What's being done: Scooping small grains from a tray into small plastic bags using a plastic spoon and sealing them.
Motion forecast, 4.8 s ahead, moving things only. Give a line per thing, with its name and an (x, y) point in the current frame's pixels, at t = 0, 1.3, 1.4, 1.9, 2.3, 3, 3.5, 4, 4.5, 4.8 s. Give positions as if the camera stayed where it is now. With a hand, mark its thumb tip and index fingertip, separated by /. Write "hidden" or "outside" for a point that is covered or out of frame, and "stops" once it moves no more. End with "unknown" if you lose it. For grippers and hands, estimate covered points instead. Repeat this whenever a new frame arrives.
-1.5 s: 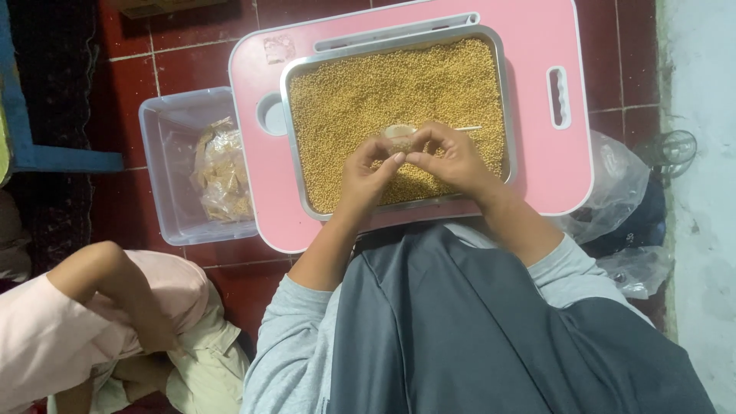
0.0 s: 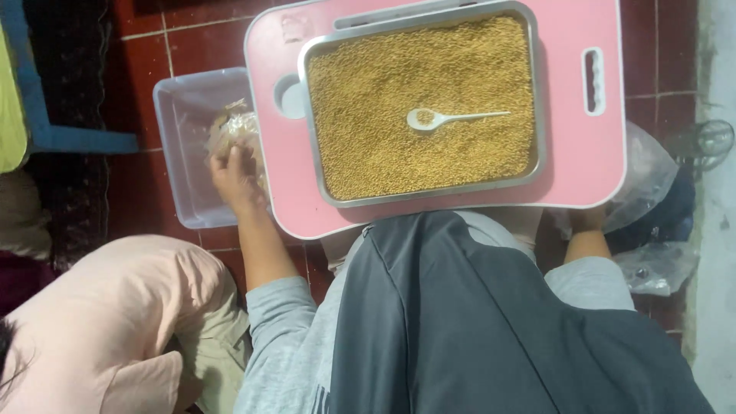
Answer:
small clear zip bag: hidden (616, 123) (572, 143) (440, 161) (425, 174) (416, 174) (418, 179) (411, 178) (409, 178) (395, 168)
left hand: (235, 146)/(229, 147) (216, 159)/(175, 149) (242, 153)/(202, 133) (439, 185)/(434, 164) (420, 173)/(422, 169) (410, 171)/(414, 171) (412, 175)/(421, 171) (430, 200)/(423, 153) (429, 200)/(422, 156) (412, 180)/(403, 147)
right hand: (579, 170)/(577, 165) (638, 125)/(641, 114) (591, 128)/(599, 116) (442, 169)/(454, 130) (424, 188)/(427, 175) (421, 185)/(423, 170) (421, 186)/(423, 178) (421, 184)/(424, 180) (420, 185)/(422, 181) (463, 141)/(458, 131)

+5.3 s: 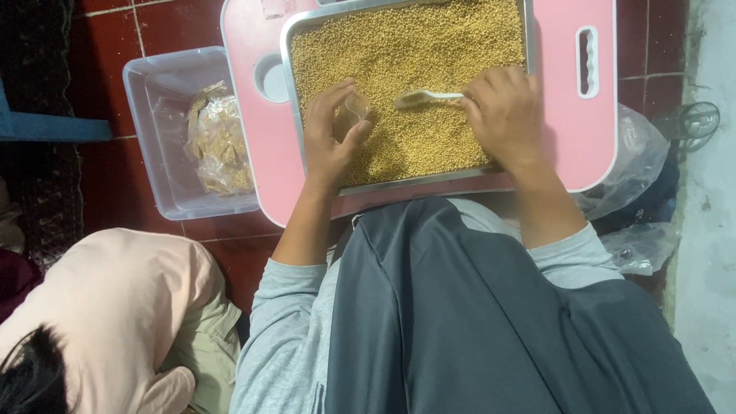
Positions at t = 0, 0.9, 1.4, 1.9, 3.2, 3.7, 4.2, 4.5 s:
white plastic spoon: (439, 97) (456, 67) (437, 92) (429, 97) (441, 81) (437, 91) (418, 92) (418, 92)
small clear zip bag: (353, 116) (362, 119) (365, 120) (367, 120) (361, 117) (353, 110) (384, 125) (391, 117)
left hand: (372, 120)/(355, 90) (382, 126)/(367, 97) (386, 127)/(372, 97) (388, 129)/(374, 97) (390, 132)/(373, 92) (357, 120)/(360, 81) (371, 118)/(397, 100) (379, 125)/(389, 101)
right hand: (465, 91)/(468, 91) (486, 70)/(484, 71) (473, 88)/(466, 91) (471, 87)/(459, 86) (519, 75)/(488, 74) (479, 90)/(472, 81) (397, 129)/(391, 108) (404, 112)/(408, 110)

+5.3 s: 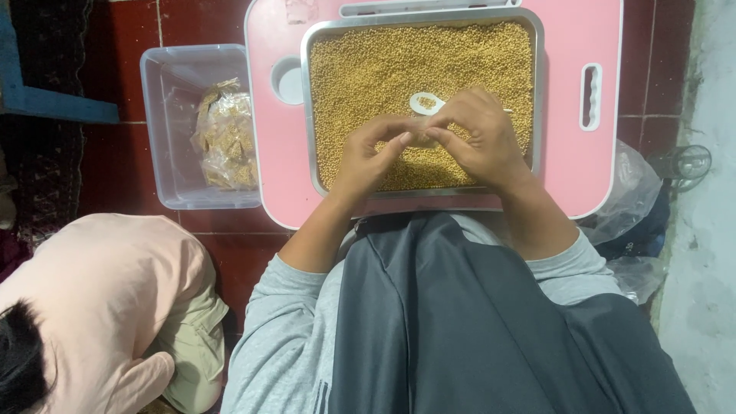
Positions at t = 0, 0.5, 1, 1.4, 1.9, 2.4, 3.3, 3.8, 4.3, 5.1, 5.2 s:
left hand: (409, 140)/(417, 127) (403, 134)/(411, 129) (428, 153)/(416, 156) (429, 158)/(416, 156) (417, 146)/(410, 144) (422, 150)/(425, 139) (411, 144)/(423, 148) (429, 156)/(420, 110) (409, 139)/(422, 133) (414, 137)/(416, 135) (413, 138)/(414, 137)
right hand: (427, 128)/(428, 129) (433, 125)/(432, 117) (438, 115)/(434, 110) (430, 124)/(431, 119) (423, 151)/(430, 144) (430, 135)/(435, 134) (429, 139)/(429, 141) (418, 142)/(414, 131) (429, 131)/(431, 123) (423, 140)/(426, 139) (427, 139)/(429, 140)

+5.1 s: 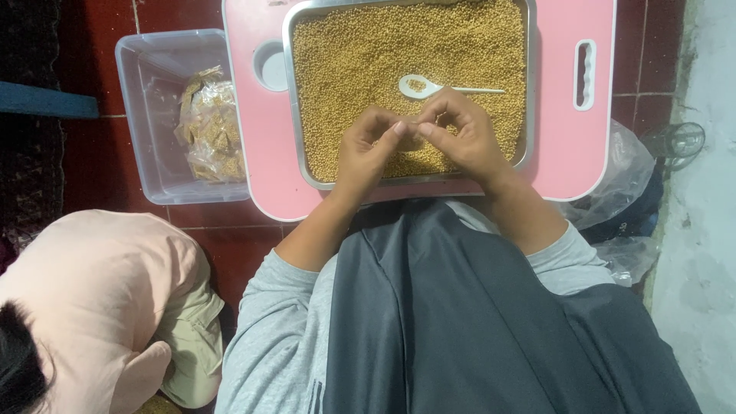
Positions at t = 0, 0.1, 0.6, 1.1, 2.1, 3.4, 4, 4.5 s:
small clear zip bag: (411, 133) (412, 133) (409, 136) (409, 134) (232, 89) hidden hidden hidden
small clear zip bag: hidden hidden hidden hidden hidden hidden (625, 147) (431, 91)
left hand: (407, 126)/(408, 123) (405, 126)/(406, 125) (408, 133)/(408, 132) (404, 129)/(412, 126) (210, 100)/(206, 91) (233, 141)/(225, 120) (291, 78)/(286, 52) (431, 88)/(429, 79)
right hand: (416, 129)/(419, 128) (420, 127)/(423, 128) (410, 133)/(413, 133) (421, 130)/(428, 128) (585, 196)/(589, 185) (580, 166)/(591, 164) (639, 135)/(651, 132) (439, 89)/(445, 74)

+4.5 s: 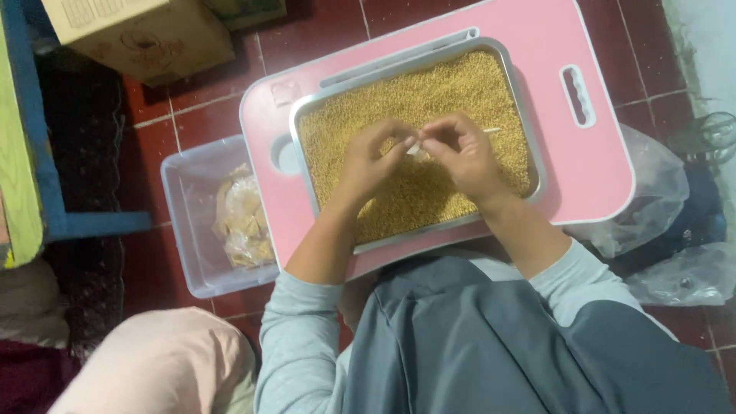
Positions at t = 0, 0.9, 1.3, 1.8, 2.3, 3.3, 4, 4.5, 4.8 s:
white plastic spoon: (449, 140) (449, 140) (449, 140) (449, 140) (449, 140) (444, 135) (377, 108) (468, 100) (470, 112)
small clear zip bag: (416, 147) (424, 147) (417, 140) (414, 142) (411, 142) (389, 119) (336, 100) (381, 107) (395, 116)
left hand: (417, 145)/(414, 138) (425, 150)/(423, 131) (411, 137)/(408, 140) (416, 137)/(414, 146) (427, 161)/(425, 125) (406, 128)/(395, 108) (355, 101)/(336, 82) (398, 112)/(385, 95) (409, 125)/(398, 108)
right hand: (422, 145)/(423, 132) (430, 142)/(428, 145) (428, 145)/(427, 136) (418, 152)/(419, 145) (424, 147)/(424, 147) (452, 138)/(460, 132) (393, 97)/(402, 104) (505, 91)/(487, 91) (494, 102)/(481, 102)

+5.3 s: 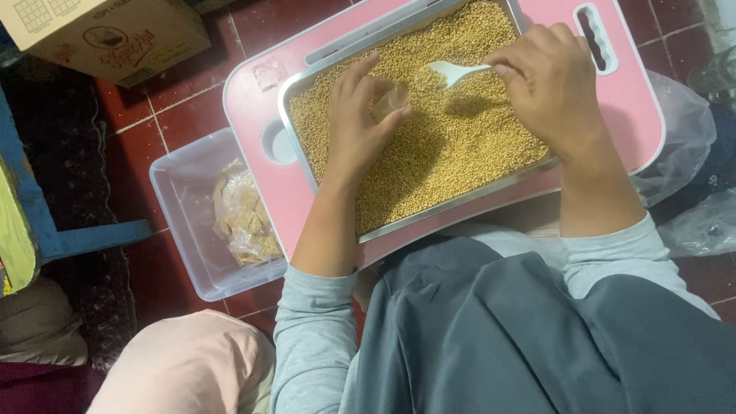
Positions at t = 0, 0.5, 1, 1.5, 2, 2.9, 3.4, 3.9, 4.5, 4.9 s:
white plastic spoon: (463, 71) (446, 81) (442, 81) (466, 72) (457, 99) stops
small clear zip bag: (391, 103) (391, 109) (394, 103) (393, 102) (406, 113) (426, 106) (421, 106) (419, 111) (419, 116) (414, 114)
left hand: (411, 110)/(396, 93) (414, 112)/(395, 98) (417, 113)/(396, 104) (412, 112)/(400, 93) (423, 125)/(417, 107) (411, 119)/(411, 121) (410, 119)/(410, 120) (408, 116)/(408, 114) (403, 115)/(413, 107) (424, 134)/(417, 99)
right hand: (503, 57)/(491, 63) (475, 67)/(465, 69) (472, 61)/(457, 61) (493, 57)/(484, 60) (428, 114)/(414, 104) (440, 102)/(435, 79) (436, 106)/(437, 108) (430, 110)/(435, 98) (431, 107)/(429, 110) (416, 111)/(428, 112)

